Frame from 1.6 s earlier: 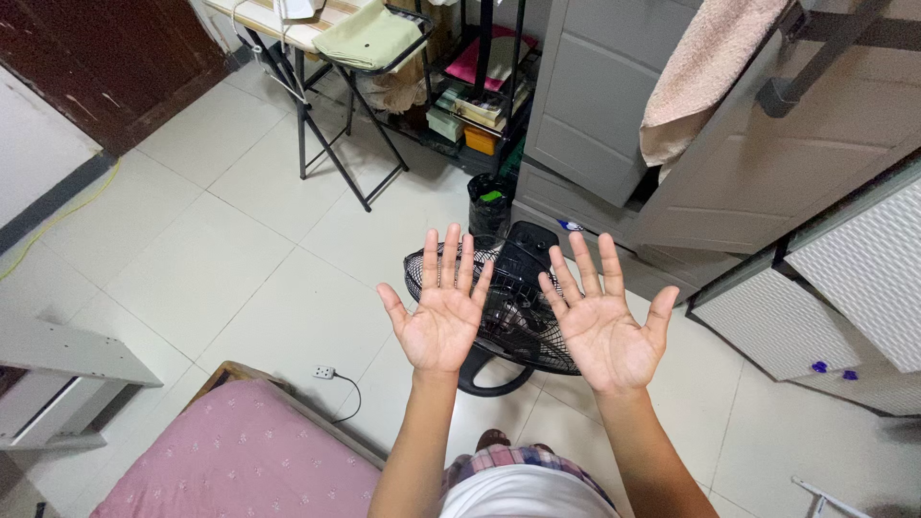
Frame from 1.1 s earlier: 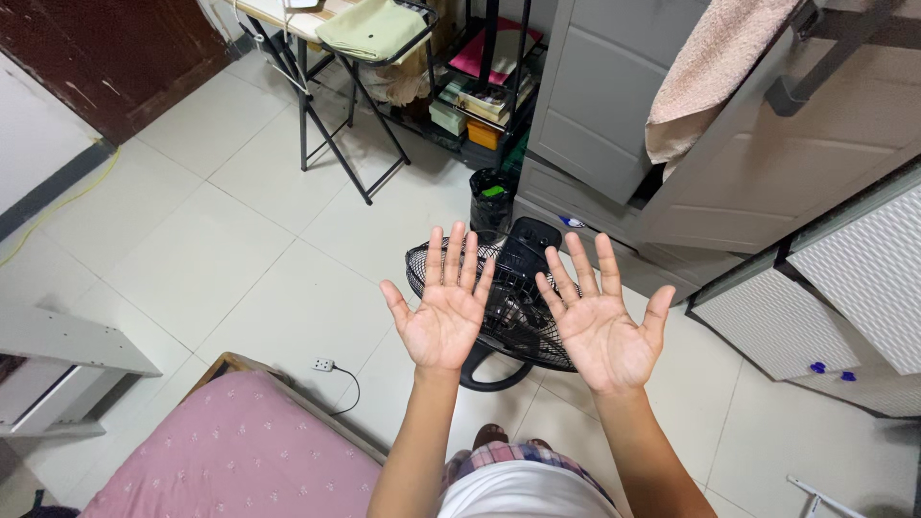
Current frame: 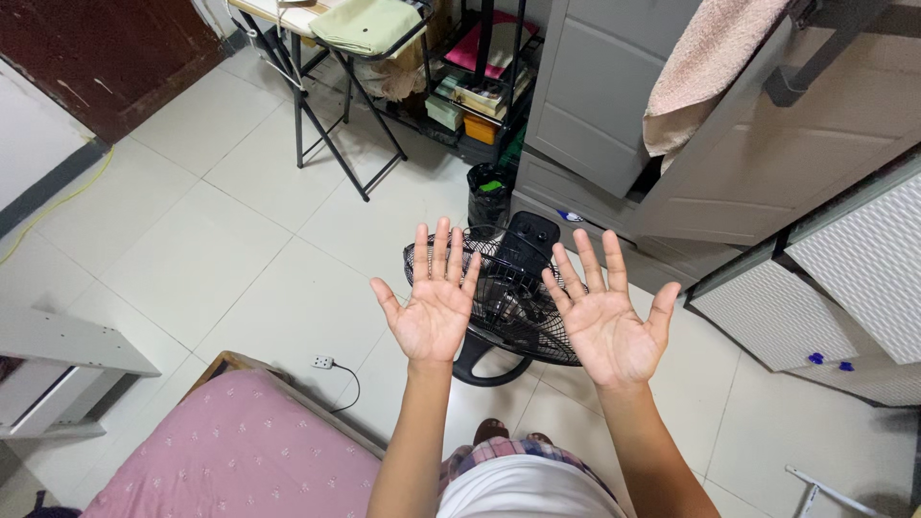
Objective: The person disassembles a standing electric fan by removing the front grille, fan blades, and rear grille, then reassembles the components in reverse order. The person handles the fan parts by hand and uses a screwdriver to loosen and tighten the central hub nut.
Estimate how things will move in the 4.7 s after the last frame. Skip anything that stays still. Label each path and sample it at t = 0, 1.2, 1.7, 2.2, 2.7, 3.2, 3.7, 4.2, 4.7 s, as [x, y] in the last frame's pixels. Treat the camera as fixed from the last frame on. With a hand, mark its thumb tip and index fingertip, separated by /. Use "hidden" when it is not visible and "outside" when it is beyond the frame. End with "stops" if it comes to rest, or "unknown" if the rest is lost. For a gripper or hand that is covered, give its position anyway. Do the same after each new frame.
black standing fan with rear grille: [521, 259] [505, 254] [515, 260] [518, 262] [528, 254] [523, 265] [525, 260] [532, 251] [555, 251]
round wire front grille: [502, 322] [496, 310] [523, 314] [526, 317] [537, 318] [533, 327] [537, 322] [532, 316] [540, 308]
translucent gray fan blades: hidden hidden [519, 298] [522, 303] [523, 304] [525, 306] [530, 302] [533, 298] [538, 292]
left hand: [366, 276]/[423, 222] [494, 301]/[477, 263] [411, 287]/[401, 283] [416, 293]/[416, 296] [417, 291]/[418, 287] [412, 299]/[398, 283] [416, 301]/[416, 298] [422, 290]/[409, 280] [624, 289]/[620, 260]
right hand: [682, 283]/[605, 232] [497, 275]/[519, 246] [530, 274]/[548, 240] [527, 284]/[547, 250] [486, 286]/[477, 258] [409, 300]/[411, 290] [397, 306]/[408, 292] [483, 261]/[477, 258] [667, 304]/[659, 298]

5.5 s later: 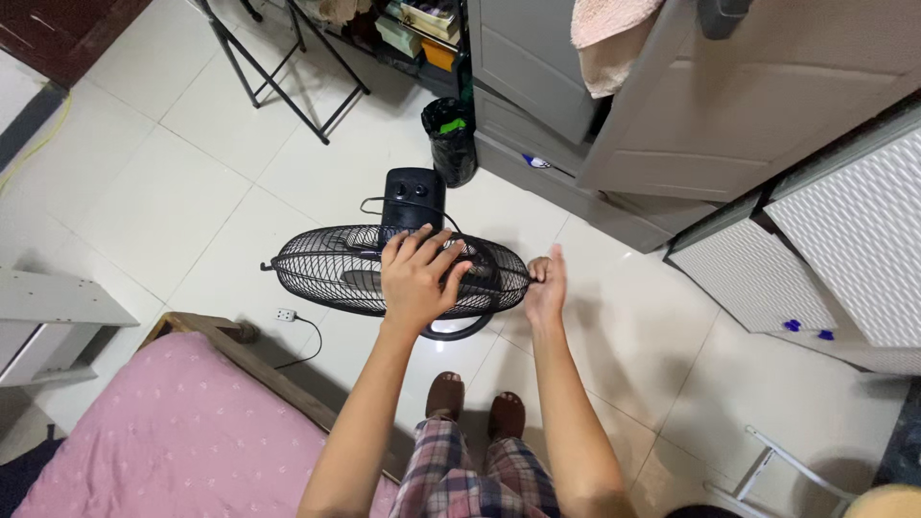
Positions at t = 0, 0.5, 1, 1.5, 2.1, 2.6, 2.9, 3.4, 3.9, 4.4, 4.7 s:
black standing fan with rear grille: [412, 224] [370, 236] [244, 234] [351, 226] [344, 244] [356, 239] [354, 237] [338, 232] [396, 210] [435, 216] [437, 219]
round wire front grille: [396, 292] [359, 301] [238, 299] [360, 290] [354, 305] [378, 293] [377, 292] [362, 284] [398, 273] [429, 280] [425, 279]
translucent gray fan blades: [391, 278] [368, 286] hidden hidden hidden hidden hidden hidden hidden [438, 265] [436, 264]
left hand: [467, 261]/[459, 244] [459, 266]/[451, 247] [315, 325]/[311, 321] [369, 278]/[387, 275] [360, 271]/[382, 265] [377, 278]/[390, 271] [377, 278]/[385, 269] [335, 291]/[330, 286] [458, 268]/[446, 219] [461, 238]/[445, 201] [451, 233]/[433, 201]
right hand: [557, 250]/[543, 276] [569, 274]/[560, 278] [305, 283]/[303, 243] [305, 269]/[310, 234] [270, 279]/[286, 246] [290, 285]/[300, 259] [292, 287]/[304, 260] [314, 282]/[295, 266] [489, 343]/[483, 330] [525, 275]/[515, 270] [518, 272]/[503, 265]

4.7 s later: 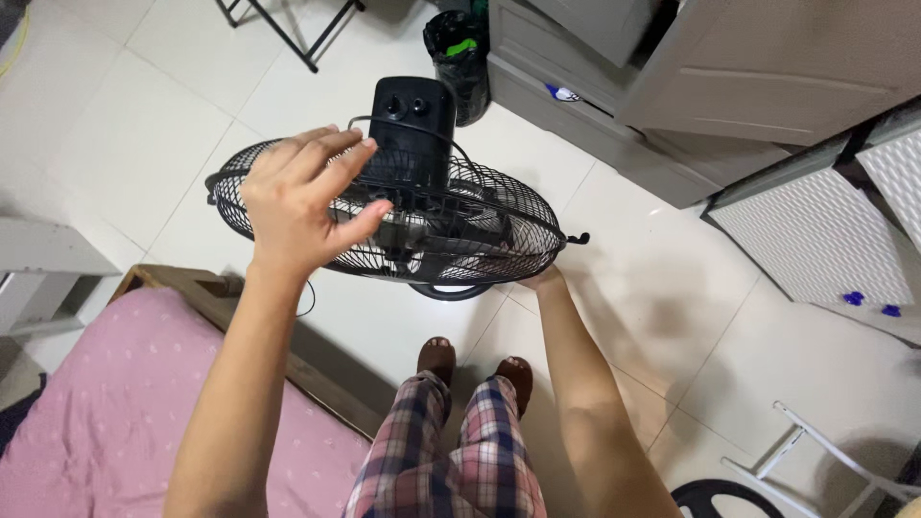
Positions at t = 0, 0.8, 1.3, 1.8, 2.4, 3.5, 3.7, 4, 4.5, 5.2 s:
black standing fan with rear grille: [409, 170] [414, 181] [425, 194] [427, 164] [427, 164] [427, 164] [427, 164] [427, 164] [427, 164] [406, 137]
round wire front grille: [389, 248] [385, 265] [420, 275] [406, 300] [576, 392] [588, 288] [581, 299] stops
translucent gray fan blades: [400, 230] [393, 248] [388, 258] [402, 257] [402, 257] [402, 257] [402, 257] [402, 257] [401, 260] [374, 194]
small black blade hub nut: hidden hidden hidden hidden [415, 238] [415, 238] [415, 238] [415, 238] [415, 238] [404, 214]
left hand: [391, 197]/[365, 149] [385, 237]/[361, 187] [194, 240]/[173, 241] [192, 287]/[228, 264] [471, 358]/[475, 356] [533, 288]/[547, 286] [528, 289]/[544, 285] [504, 306]/[510, 293] [344, 262]/[321, 239] [311, 185]/[308, 186]
right hand: [516, 232]/[499, 224] [490, 247]/[471, 238] [556, 270]/[524, 242] [593, 296]/[549, 275] [670, 456]/[657, 438] [594, 335]/[597, 334] [606, 329]/[606, 327] [567, 314]/[558, 302] [409, 275]/[414, 277] [380, 214]/[391, 230]

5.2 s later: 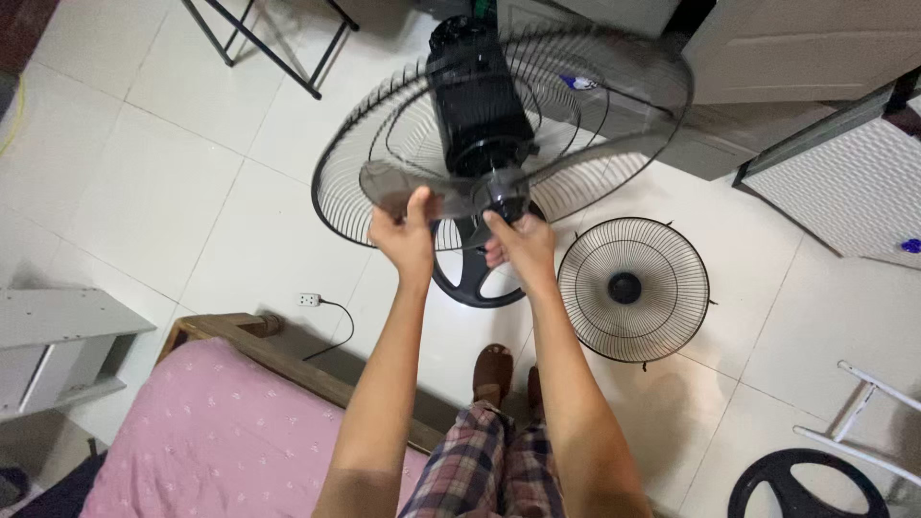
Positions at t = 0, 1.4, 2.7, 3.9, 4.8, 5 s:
black standing fan with rear grille: [485, 137] [534, 140] [539, 146] stops
translucent gray fan blades: [498, 190] [569, 191] [583, 199] stops
small black blade hub nut: [505, 213] [565, 221] [593, 214] [591, 220] [604, 215] [604, 215]
left hand: [421, 190]/[416, 193] [507, 205]/[503, 200] [555, 227]/[589, 207] [539, 225]/[581, 209] [547, 226]/[582, 212] [539, 239]/[568, 227]
right hand: [488, 214]/[497, 231] [575, 211]/[565, 225] [648, 224]/[629, 209] [639, 228]/[622, 206] [636, 234]/[622, 209] [606, 238]/[620, 202]

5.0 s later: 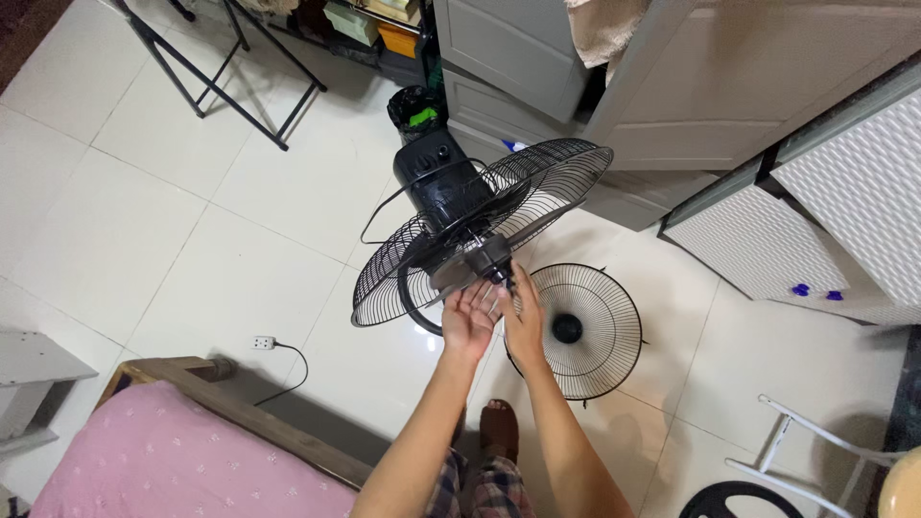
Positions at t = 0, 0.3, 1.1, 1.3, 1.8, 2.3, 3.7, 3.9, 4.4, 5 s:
small black blade hub nut: [499, 272] [502, 275] [494, 273] [497, 271] [499, 277] [564, 323] hidden [562, 306] stops
left hand: [457, 289]/[484, 278] [454, 295]/[469, 292] [458, 269]/[501, 259] [456, 267]/[498, 252] [461, 269]/[499, 263] [509, 320]/[540, 319] [496, 313]/[509, 294] [464, 308]/[468, 293] [450, 234]/[468, 251] [455, 226]/[462, 236]
right hand: [504, 293]/[516, 260] [490, 286]/[512, 260] [535, 280]/[529, 263] [527, 291]/[521, 267] [496, 297]/[513, 268] [566, 332]/[573, 321] [549, 294]/[537, 287] [502, 293]/[519, 257] [469, 273]/[506, 235] [469, 273]/[503, 239]

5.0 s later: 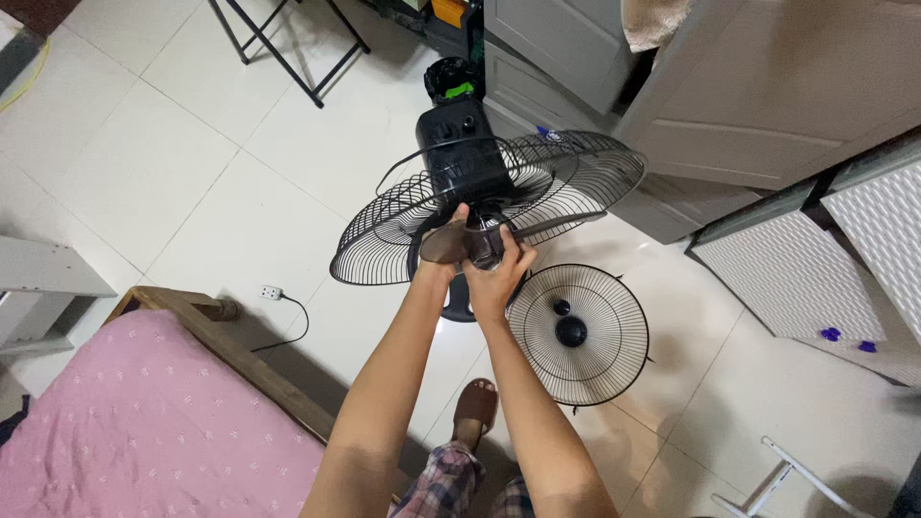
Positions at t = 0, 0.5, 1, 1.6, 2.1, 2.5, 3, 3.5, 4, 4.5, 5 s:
black standing fan with rear grille: [469, 176] [467, 182] [454, 182] [450, 186] [450, 144] [467, 137] [454, 152] [468, 146] [474, 143] [464, 136] [480, 152]
translucent gray fan blades: [484, 240] [493, 241] [485, 240] [486, 243] [481, 194] [507, 190] [487, 204] [498, 202] [499, 203] [541, 286] [575, 286]
left hand: [461, 207]/[467, 218] [492, 215]/[497, 231] [457, 220]/[478, 221] [466, 225]/[477, 233] [457, 181]/[473, 179] [466, 165]/[504, 182] [442, 182]/[472, 204] [447, 220]/[443, 208] [472, 187]/[515, 159] [468, 187]/[507, 171] [485, 292]/[477, 259]
right hand: [465, 257]/[504, 226] [464, 265]/[519, 237] [469, 263]/[493, 220] [470, 269]/[527, 237] [457, 229]/[513, 183] [495, 197]/[524, 181] [489, 185]/[492, 188] [509, 194]/[498, 193] [521, 194]/[493, 194] [524, 286]/[542, 282] [546, 299]/[584, 287]

